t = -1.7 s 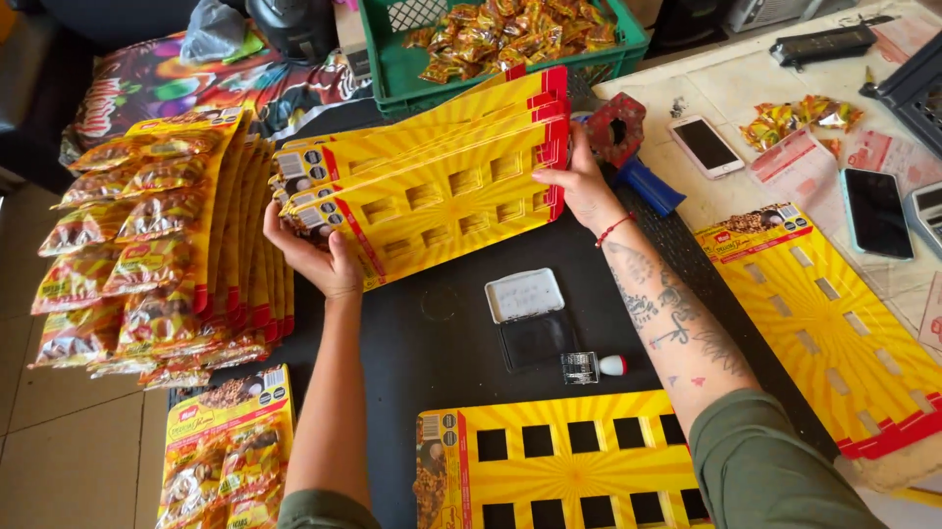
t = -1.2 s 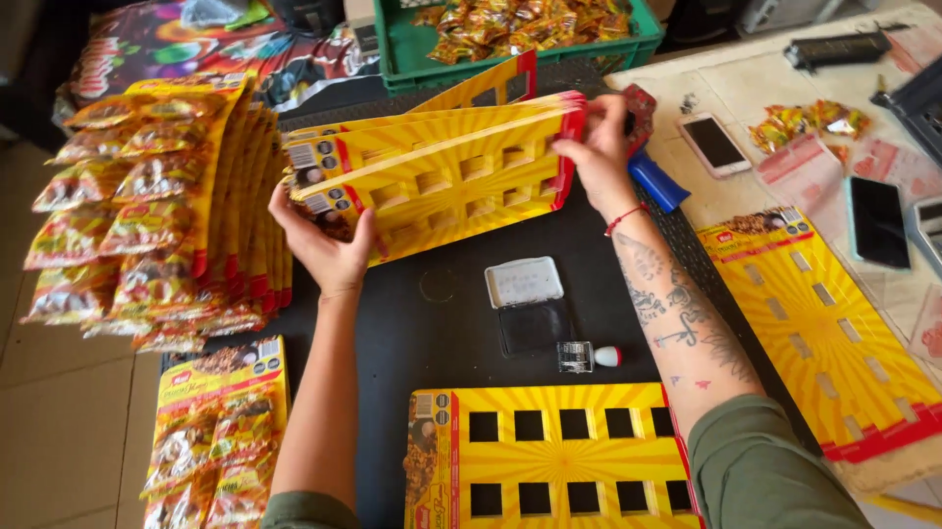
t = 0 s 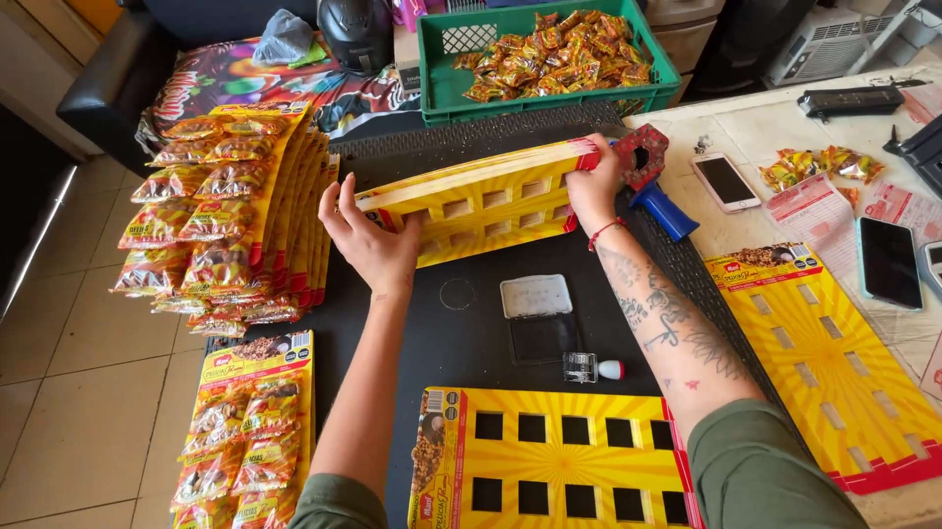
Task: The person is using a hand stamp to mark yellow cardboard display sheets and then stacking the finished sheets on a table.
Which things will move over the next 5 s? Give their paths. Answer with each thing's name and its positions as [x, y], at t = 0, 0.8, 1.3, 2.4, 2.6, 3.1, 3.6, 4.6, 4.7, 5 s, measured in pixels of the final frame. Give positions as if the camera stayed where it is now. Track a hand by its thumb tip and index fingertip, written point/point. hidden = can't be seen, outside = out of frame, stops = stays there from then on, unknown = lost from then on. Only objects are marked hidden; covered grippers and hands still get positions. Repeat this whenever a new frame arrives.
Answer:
stack of yellow display sheets: [478, 203] [475, 190] [471, 214] [466, 207] [470, 203] [469, 222] stops
hand stamp with red-tipped handle: [592, 367] [592, 367] [592, 367] [592, 367] [592, 367] [594, 366] [711, 374] [560, 331] [546, 332] [542, 331]
left hand: [408, 207]/[347, 174] [393, 179]/[334, 151] [410, 200]/[356, 191] [429, 270]/[419, 243] [429, 276]/[420, 238] [445, 393]/[387, 350] outside/[399, 463] outside/[416, 482] outside/[418, 483] outside/[407, 479]
right hand: [569, 167]/[574, 143] [576, 144]/[573, 121] [539, 173]/[556, 159] [548, 251]/[555, 226] [551, 250]/[552, 214] [613, 376]/[606, 355] [721, 391]/[711, 387] [554, 323]/[573, 322] [538, 330]/[553, 326] [538, 330]/[549, 327]

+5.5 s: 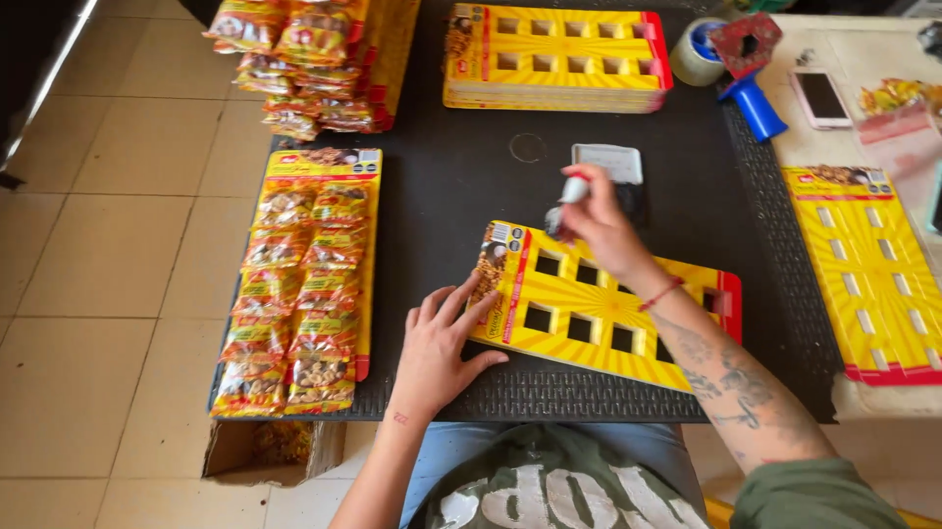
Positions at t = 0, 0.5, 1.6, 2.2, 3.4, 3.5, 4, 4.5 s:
hand stamp with red-tipped handle: [567, 203] [546, 224] [758, 178] [782, 232] [714, 206] [663, 190] [605, 181] [555, 210]
yellow display sheet: [603, 306] [601, 302] [606, 311] [610, 315] [562, 51] stops
left hand: [508, 361]/[497, 294] [502, 347]/[495, 292] [537, 361]/[538, 343] [535, 359]/[541, 344] [554, 139]/[543, 104] [545, 231]/[560, 179] [563, 360]/[566, 326] [560, 356]/[561, 320]
right hand: [565, 206]/[571, 172] [535, 232]/[539, 194] [800, 170]/[785, 152] [817, 227]/[800, 215] [717, 208]/[745, 186] [664, 195]/[692, 166] [601, 206]/[610, 179] [549, 217]/[557, 187]

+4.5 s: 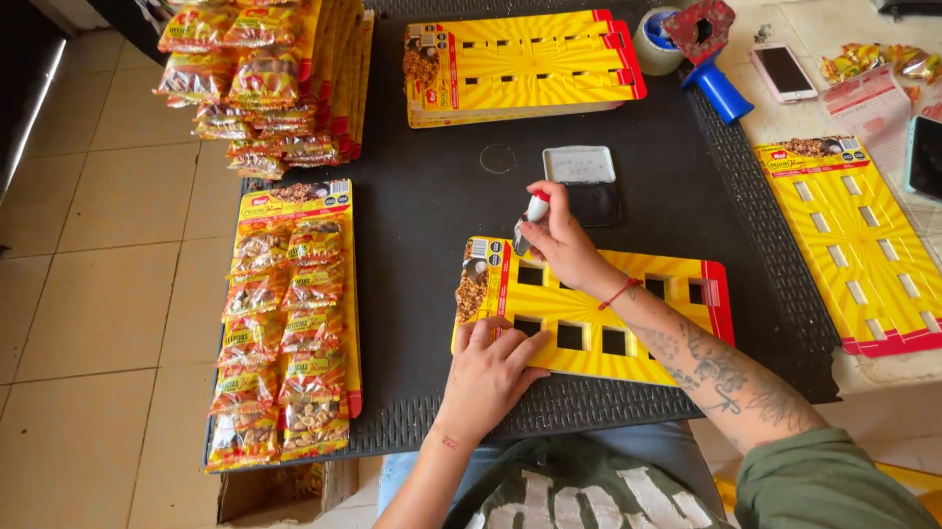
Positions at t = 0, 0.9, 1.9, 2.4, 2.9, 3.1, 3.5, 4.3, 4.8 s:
hand stamp with red-tipped handle: [531, 217] [511, 255] [769, 186] [764, 178] [643, 165] [584, 172] [612, 185] [537, 224] [522, 248]
yellow display sheet: [592, 309] [592, 309] [548, 148] [524, 64] stops
left hand: [550, 367]/[546, 331] [546, 371]/[529, 341] [493, 209]/[493, 190] [490, 120]/[479, 88] [562, 366]/[556, 329] [551, 360]/[555, 329] [553, 363]/[554, 329] stops
right hand: [523, 227]/[528, 196] [505, 270]/[502, 238] [789, 170]/[804, 173] [771, 165]/[797, 156] [636, 181]/[648, 144] [576, 193]/[581, 161] [608, 202]/[611, 174] [527, 236]/[533, 201] [516, 267]/[517, 228]

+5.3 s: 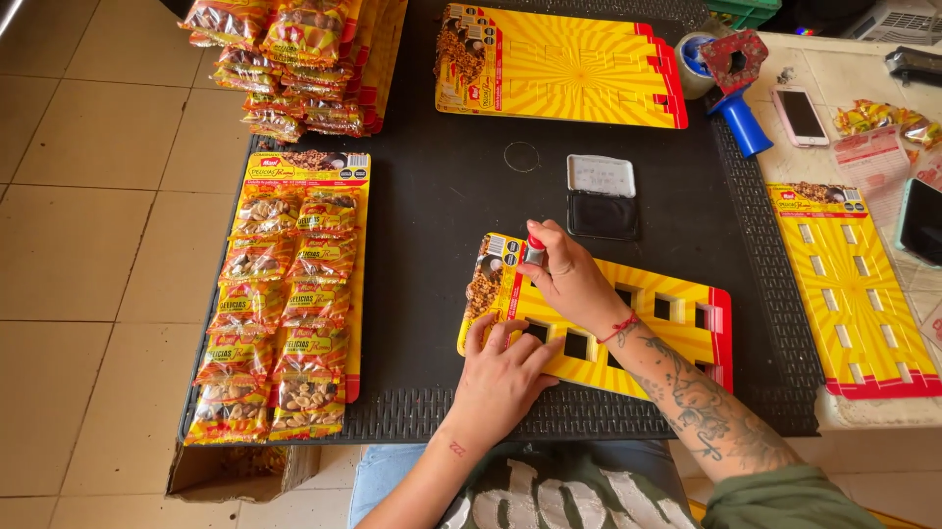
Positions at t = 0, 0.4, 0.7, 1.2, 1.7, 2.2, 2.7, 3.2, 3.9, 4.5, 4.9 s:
hand stamp with red-tipped handle: [534, 251] [771, 188] [815, 236] [796, 246] [789, 246] [711, 199] [596, 186] [649, 190] [552, 228] [530, 256] [560, 230]
yellow display sheet: [596, 313] [600, 324] [606, 328] [603, 318] [571, 66] [569, 61] [560, 67] stops
left hand: [554, 377]/[557, 341] [555, 375]/[546, 348] [560, 377]/[550, 363] [557, 377]/[549, 353] [527, 107]/[524, 90] [504, 109]/[521, 79] [570, 240]/[573, 179] [581, 243]/[582, 161] [553, 385]/[572, 360] [550, 380]/[558, 358] [554, 386]/[546, 349]
right hand: [526, 267]/[530, 228] [771, 186]/[803, 187] [826, 229]/[846, 244] [814, 237]/[814, 250] [811, 238]/[808, 245] [700, 204]/[730, 181] [583, 204]/[594, 174] [629, 207]/[651, 173] [545, 224]/[552, 204] [520, 265]/[525, 240] [551, 232]/[574, 204]

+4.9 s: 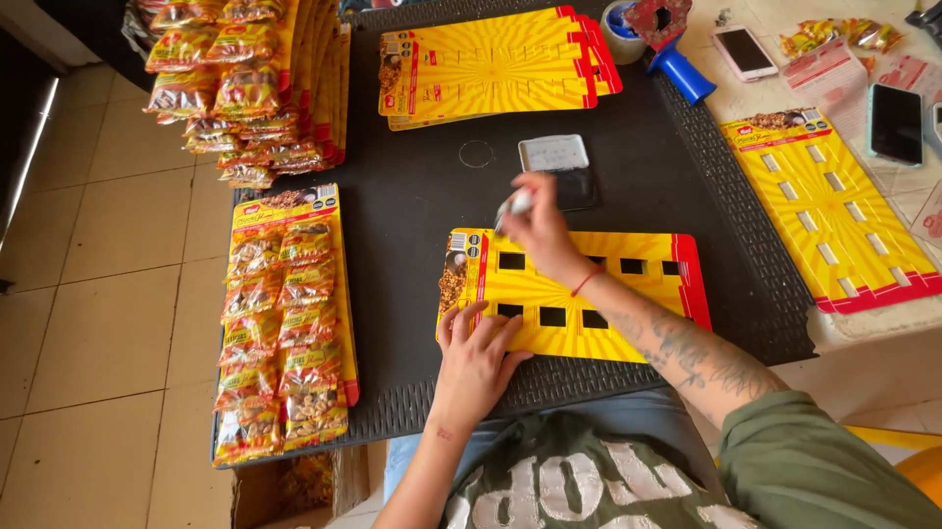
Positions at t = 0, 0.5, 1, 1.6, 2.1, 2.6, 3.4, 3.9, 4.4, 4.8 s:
hand stamp with red-tipped handle: [512, 210] [752, 154] [737, 181] [733, 180] [714, 179] [538, 171] [513, 213] [493, 226] [488, 244] [706, 151]
yellow display sheet: [573, 294] [574, 297] [557, 295] [486, 25] [489, 70] stops
left hand: [532, 353]/[518, 321] [533, 362]/[530, 323] [524, 354]/[522, 332] [461, 119]/[459, 88] [476, 145]/[471, 111] [539, 221]/[525, 176] [563, 368]/[555, 311] [550, 358]/[540, 320] [511, 349]/[531, 317] [500, 355]/[534, 316]
right hand: [505, 214]/[519, 183] [772, 134]/[770, 142] [762, 165]/[745, 167] [763, 165]/[745, 160] [722, 168]/[728, 159] [532, 191]/[526, 158] [508, 218]/[510, 187] [488, 245]/[484, 211] [485, 258]/[474, 233] [710, 149]/[727, 144]

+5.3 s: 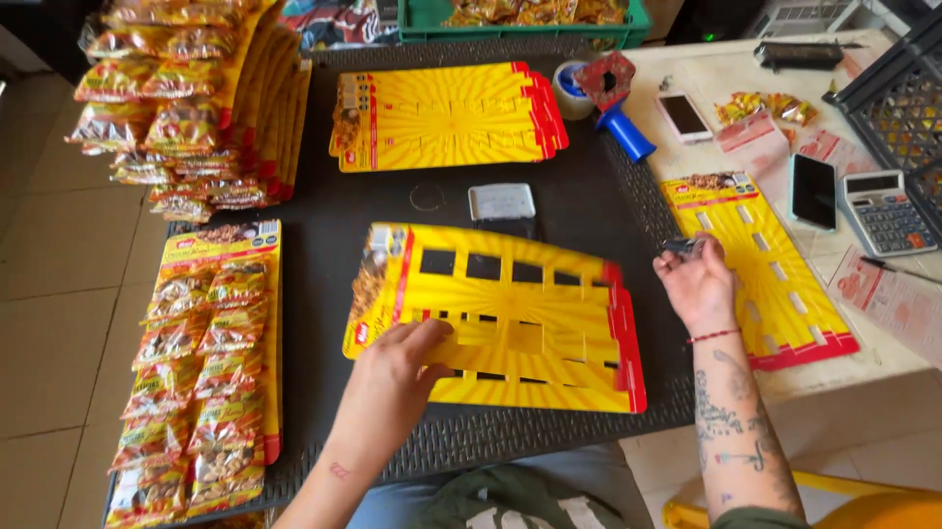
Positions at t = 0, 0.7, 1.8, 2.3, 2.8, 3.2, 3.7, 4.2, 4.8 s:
hand stamp with red-tipped handle: [683, 247] [668, 246] [519, 217] [450, 254] [440, 259] [441, 278] [438, 281] [441, 282] [466, 244]
yellow display sheet: [493, 316] [443, 123] stops
left hand: [441, 371]/[443, 339] [444, 189]/[425, 137] [516, 285]/[475, 243] [480, 404]/[458, 357] [471, 400]/[451, 371] [472, 400]/[451, 369] [472, 400]/[450, 367] [471, 401]/[449, 369] [465, 394]/[453, 357]
right hand: [708, 239]/[701, 238] [683, 239]/[685, 231] [518, 237]/[512, 209] [447, 252]/[446, 229] [434, 264]/[432, 238] [436, 294]/[432, 268] [431, 297]/[430, 275] [434, 300]/[433, 271] [460, 255]/[476, 223]

